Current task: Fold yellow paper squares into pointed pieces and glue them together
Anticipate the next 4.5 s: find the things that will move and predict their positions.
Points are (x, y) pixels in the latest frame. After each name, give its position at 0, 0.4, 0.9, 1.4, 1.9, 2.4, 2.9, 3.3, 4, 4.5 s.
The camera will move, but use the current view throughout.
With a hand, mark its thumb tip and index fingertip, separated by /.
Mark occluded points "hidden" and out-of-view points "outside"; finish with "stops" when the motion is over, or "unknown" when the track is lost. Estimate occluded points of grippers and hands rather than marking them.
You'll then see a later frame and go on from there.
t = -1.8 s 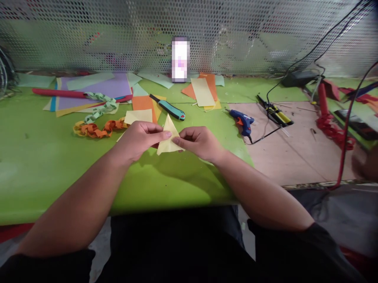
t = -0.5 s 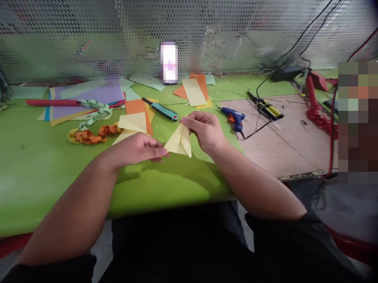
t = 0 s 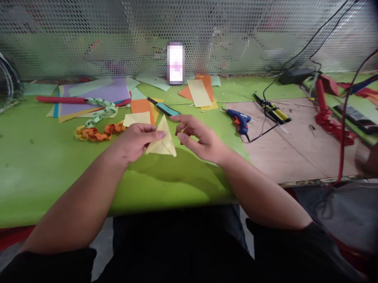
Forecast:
left hand: (168, 136)/(166, 136) (167, 136)/(163, 135) (169, 138)/(166, 134) (170, 135)/(168, 131) (171, 134)/(167, 132) (169, 131)/(166, 132) (170, 132)/(167, 134) (172, 143)/(166, 143) (168, 136)/(166, 136) (170, 136)/(167, 136)
right hand: (177, 138)/(170, 128) (175, 148)/(166, 150) (171, 152)/(166, 150) (169, 143)/(179, 133) (170, 144)/(181, 133) (170, 145)/(181, 133) (170, 144)/(182, 132) (171, 145)/(183, 133) (171, 139)/(174, 142) (170, 138)/(176, 143)

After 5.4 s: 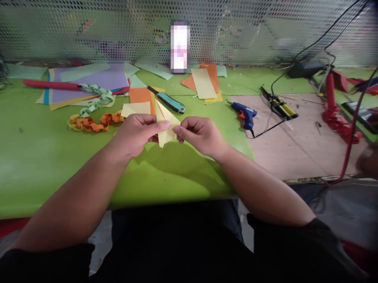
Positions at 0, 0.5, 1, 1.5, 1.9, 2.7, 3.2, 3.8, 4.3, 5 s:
folded yellow paper piece: (166, 125) (164, 121) (167, 120) (167, 121) (168, 122) (169, 124) (169, 126) (171, 123) (167, 121) (163, 117)
left hand: (172, 124)/(169, 125) (171, 119)/(166, 126) (169, 121)/(165, 127) (165, 117)/(167, 126) (168, 119)/(165, 130) (172, 127)/(154, 141) (172, 126)/(156, 141) (175, 128)/(160, 139) (169, 122)/(161, 133) (164, 116)/(153, 133)
right hand: (172, 130)/(179, 138) (170, 130)/(179, 138) (173, 127)/(181, 137) (172, 130)/(182, 138) (174, 134)/(180, 117) (175, 128)/(178, 130) (176, 129)/(178, 130) (174, 127)/(184, 122) (177, 127)/(177, 132) (172, 129)/(176, 136)

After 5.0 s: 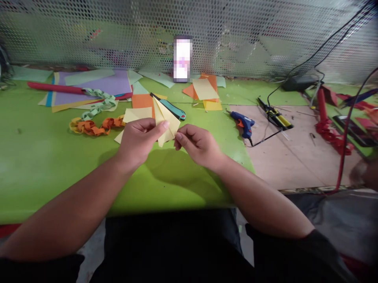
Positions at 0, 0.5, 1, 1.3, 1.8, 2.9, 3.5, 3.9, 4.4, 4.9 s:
folded yellow paper piece: (165, 124) (168, 126) (160, 119) (166, 124) (166, 125) (172, 128) (176, 126) (170, 124) (171, 125) (174, 123)
left hand: (167, 123)/(155, 139) (172, 126)/(162, 140) (163, 116)/(159, 124) (167, 121)/(162, 130) (171, 122)/(165, 129) (175, 128)/(175, 127) (179, 134)/(177, 130) (173, 127)/(172, 124) (175, 129)/(175, 127) (179, 133)/(175, 136)
right hand: (174, 136)/(177, 143) (174, 133)/(182, 143) (177, 136)/(177, 134) (173, 143)/(165, 136) (171, 146)/(164, 141) (176, 139)/(182, 125) (180, 133)/(185, 132) (186, 133)/(182, 130) (181, 131)/(182, 137) (184, 126)/(186, 135)

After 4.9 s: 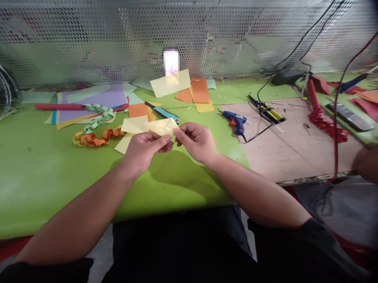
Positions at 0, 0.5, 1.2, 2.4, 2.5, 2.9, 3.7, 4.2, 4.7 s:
folded yellow paper piece: (165, 128) (164, 125) (167, 122) (171, 126) (172, 126) (173, 127) (175, 125) (168, 122) (168, 122)
left hand: (171, 137)/(168, 140) (169, 135)/(164, 137) (166, 133)/(164, 134) (170, 134)/(167, 137) (171, 135)/(168, 138) (173, 139)/(172, 141) (170, 135)/(171, 138) (166, 132)/(165, 132) (164, 129)/(162, 130)
right hand: (173, 130)/(179, 138) (171, 132)/(174, 135) (172, 131)/(175, 134) (171, 132)/(174, 136) (171, 132)/(174, 136) (170, 133)/(175, 136) (174, 130)/(176, 134) (175, 130)/(177, 125) (174, 131)/(176, 129)

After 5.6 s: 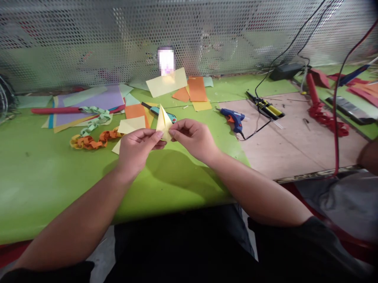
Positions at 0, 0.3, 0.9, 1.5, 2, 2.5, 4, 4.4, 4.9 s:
folded yellow paper piece: (164, 124) (162, 126) (162, 128) (166, 133) (151, 121) (153, 121) (167, 129) (141, 115) (138, 115)
pale yellow rectangular paper sheet: (167, 83) (167, 83) (167, 83) (167, 83) (164, 82) (150, 93) stops
left hand: (164, 133)/(160, 132) (164, 134)/(161, 133) (166, 137)/(167, 134) (169, 140)/(166, 143) (155, 127)/(153, 136) (157, 127)/(157, 134) (168, 141)/(166, 146) (148, 123)/(149, 129) (145, 122)/(145, 128)
right hand: (168, 131)/(171, 131) (168, 132)/(169, 130) (165, 136)/(170, 136) (170, 115)/(169, 127) (181, 76)/(180, 75) (169, 82)/(169, 74) (161, 134)/(165, 136) (163, 119)/(162, 108) (171, 91)/(169, 80)

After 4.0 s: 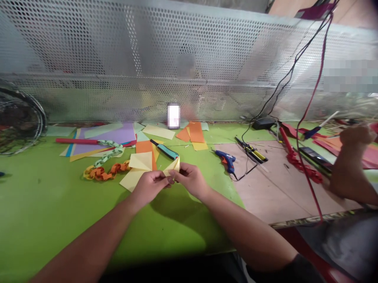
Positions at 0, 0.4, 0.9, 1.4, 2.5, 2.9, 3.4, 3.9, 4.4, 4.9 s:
folded yellow paper piece: (173, 168) (153, 155) (151, 154) (150, 157) (162, 167) (160, 170) (159, 171) stops
left hand: (173, 179)/(170, 183) (159, 163)/(158, 166) (156, 161)/(154, 165) (156, 162)/(154, 162) (165, 169)/(164, 170) (161, 166)/(162, 171) (157, 164)/(159, 162) (155, 161)/(156, 159) stops
right hand: (169, 174)/(171, 174) (170, 158)/(169, 148) (176, 132)/(175, 123) (167, 135)/(165, 141) (167, 172)/(169, 170) (167, 172)/(167, 171) (167, 175)/(163, 171) (163, 174)/(164, 173) unknown

